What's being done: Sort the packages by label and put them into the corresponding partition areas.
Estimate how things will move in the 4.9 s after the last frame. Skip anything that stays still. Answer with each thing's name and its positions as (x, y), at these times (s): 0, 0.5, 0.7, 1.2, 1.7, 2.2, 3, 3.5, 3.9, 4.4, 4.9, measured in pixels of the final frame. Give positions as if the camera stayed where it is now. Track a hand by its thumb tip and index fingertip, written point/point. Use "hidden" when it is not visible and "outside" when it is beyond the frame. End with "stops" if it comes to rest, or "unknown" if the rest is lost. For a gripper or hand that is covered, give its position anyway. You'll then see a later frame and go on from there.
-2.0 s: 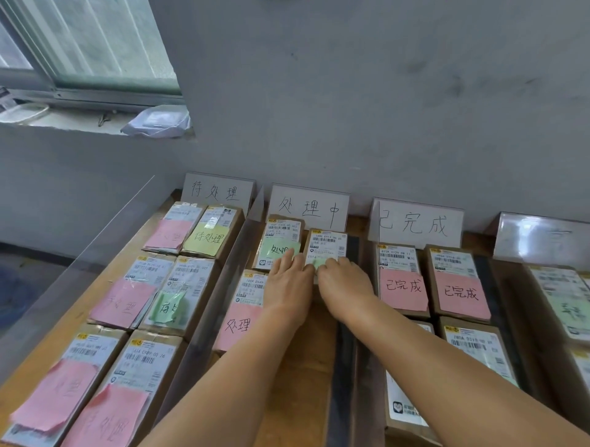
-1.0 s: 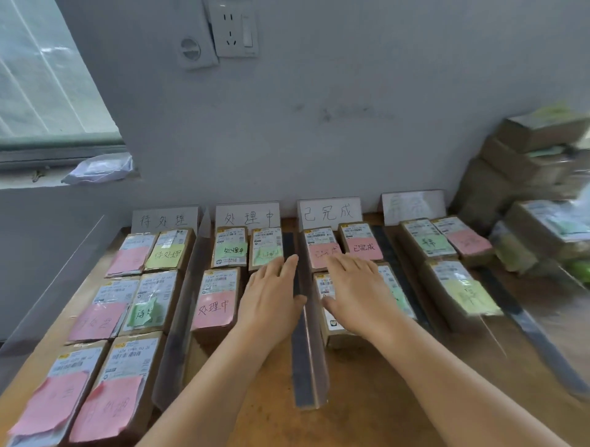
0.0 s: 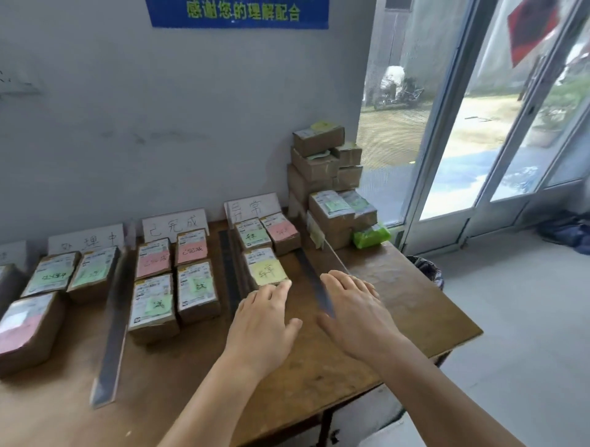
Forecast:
small cardboard box with yellow 异常 note: (318, 138) (318, 138) (318, 138) (318, 138) (318, 138) (319, 137) (345, 153) (350, 161) (311, 181) (302, 191) (307, 193)
small cardboard box with shipping label and green 处理中 note: (331, 209) (331, 209) (331, 209) (331, 209) (331, 209) (331, 209) (331, 209) (331, 209) (331, 209) (330, 204) (339, 190)
left hand: (303, 309)/(289, 267) (359, 261)/(345, 229) (354, 236)/(341, 209) (346, 210)/(328, 192) (334, 163)/(312, 149) (314, 137)/(293, 137) (334, 146)/(323, 143) (373, 168)/(338, 166) (321, 188)/(300, 182) (307, 198)/(291, 191) (309, 201)/(296, 193)
right hand: (311, 309)/(318, 265) (376, 264)/(384, 233) (373, 240)/(382, 214) (368, 212)/(375, 195) (353, 164)/(359, 148) (334, 133)/(348, 124) (358, 158)/(376, 139) (366, 169)/(367, 172) (338, 204)/(351, 186) (322, 217)/(344, 195) (332, 208)/(354, 183)

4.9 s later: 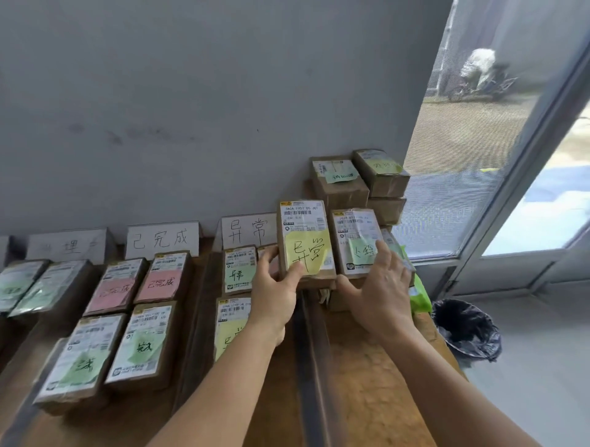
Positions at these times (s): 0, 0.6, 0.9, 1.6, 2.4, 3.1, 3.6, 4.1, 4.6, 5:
small cardboard box with yellow 异常 note: (306, 242) (291, 329) (292, 349) (282, 336) (279, 319) stops
small cardboard box with shipping label and green 处理中 note: (358, 241) (317, 261) (313, 284) (313, 285) (317, 271) (143, 331) outside outside outside outside
left hand: (302, 260)/(285, 245) (278, 344)/(267, 338) (277, 367)/(263, 371) (288, 363)/(285, 346) (279, 341)/(254, 297) (109, 390)/(112, 344) outside outside outside outside
right hand: (338, 274)/(381, 237) (298, 304)/(339, 256) (297, 332)/(334, 279) (298, 331)/(333, 280) (300, 318)/(336, 269) (112, 412)/(175, 323) outside outside outside outside

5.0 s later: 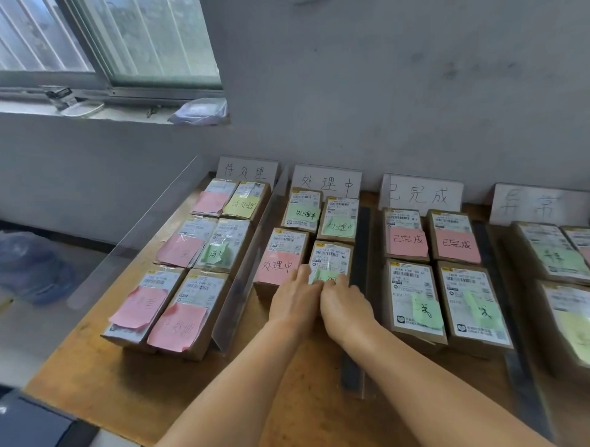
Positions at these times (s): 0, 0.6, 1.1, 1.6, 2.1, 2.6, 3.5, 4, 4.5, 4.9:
left hand: (317, 301)/(323, 278) (323, 306)/(325, 257) (473, 405)/(476, 322) outside outside outside outside outside outside outside
right hand: (327, 302)/(326, 279) (346, 312)/(358, 264) (507, 426)/(561, 355) outside outside outside outside outside outside outside

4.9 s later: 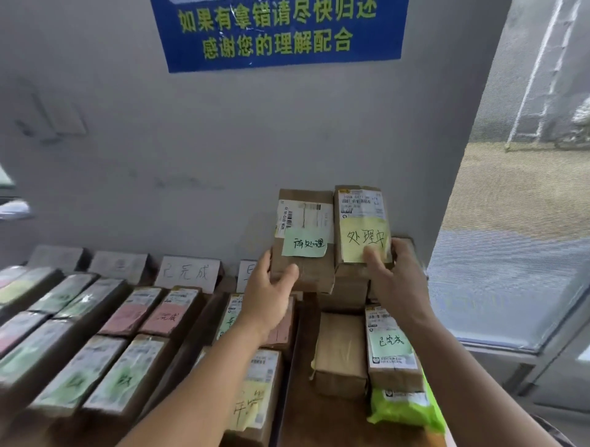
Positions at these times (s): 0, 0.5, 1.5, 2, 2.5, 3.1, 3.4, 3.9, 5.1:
taped cardboard box with green 待处理 note: (304, 240) (167, 290) outside outside outside outside outside outside outside
small cardboard box with yellow 处理中 note: (362, 230) (234, 270) outside outside outside outside outside outside outside
left hand: (296, 263)/(290, 246) (143, 330)/(139, 300) outside outside outside outside outside outside outside
right hand: (368, 245)/(376, 244) (254, 288)/(259, 280) outside outside outside outside outside outside outside

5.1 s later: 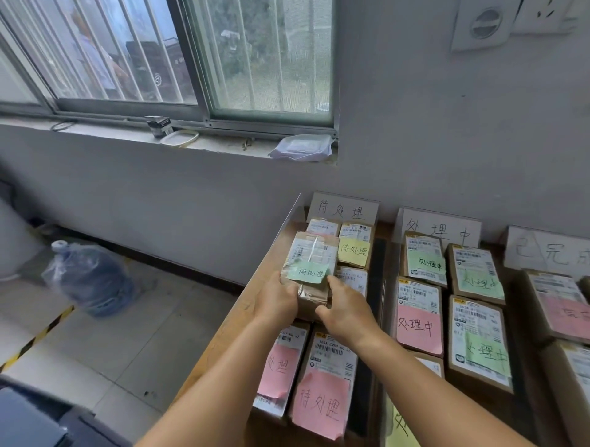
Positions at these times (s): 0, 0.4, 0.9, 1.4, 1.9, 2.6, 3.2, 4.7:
left hand: (290, 283)/(292, 284) (309, 293)/(298, 266) (407, 379)/(400, 312) outside unknown
right hand: (316, 302)/(320, 272) (323, 316)/(339, 269) (443, 409)/(488, 345) outside unknown

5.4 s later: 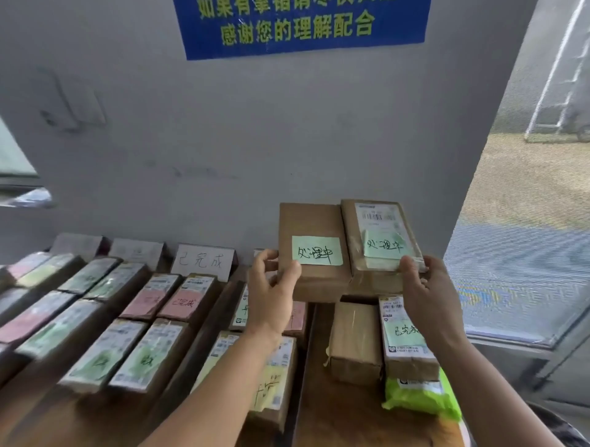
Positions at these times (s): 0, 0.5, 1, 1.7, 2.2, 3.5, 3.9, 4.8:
plain brown box with green 处理中 note: (313, 250) (184, 313) (25, 393) outside outside outside outside (29, 296)
brown box with white label and green 处理中 note: (380, 244) (287, 296) (169, 356) outside outside (11, 400) stops
left hand: (301, 258)/(287, 251) (155, 341)/(140, 316) outside outside outside outside outside outside/(8, 289)
right hand: (405, 257)/(408, 258) (298, 326)/(315, 313) (142, 404)/(182, 371) outside outside outside outside (13, 299)/(40, 289)

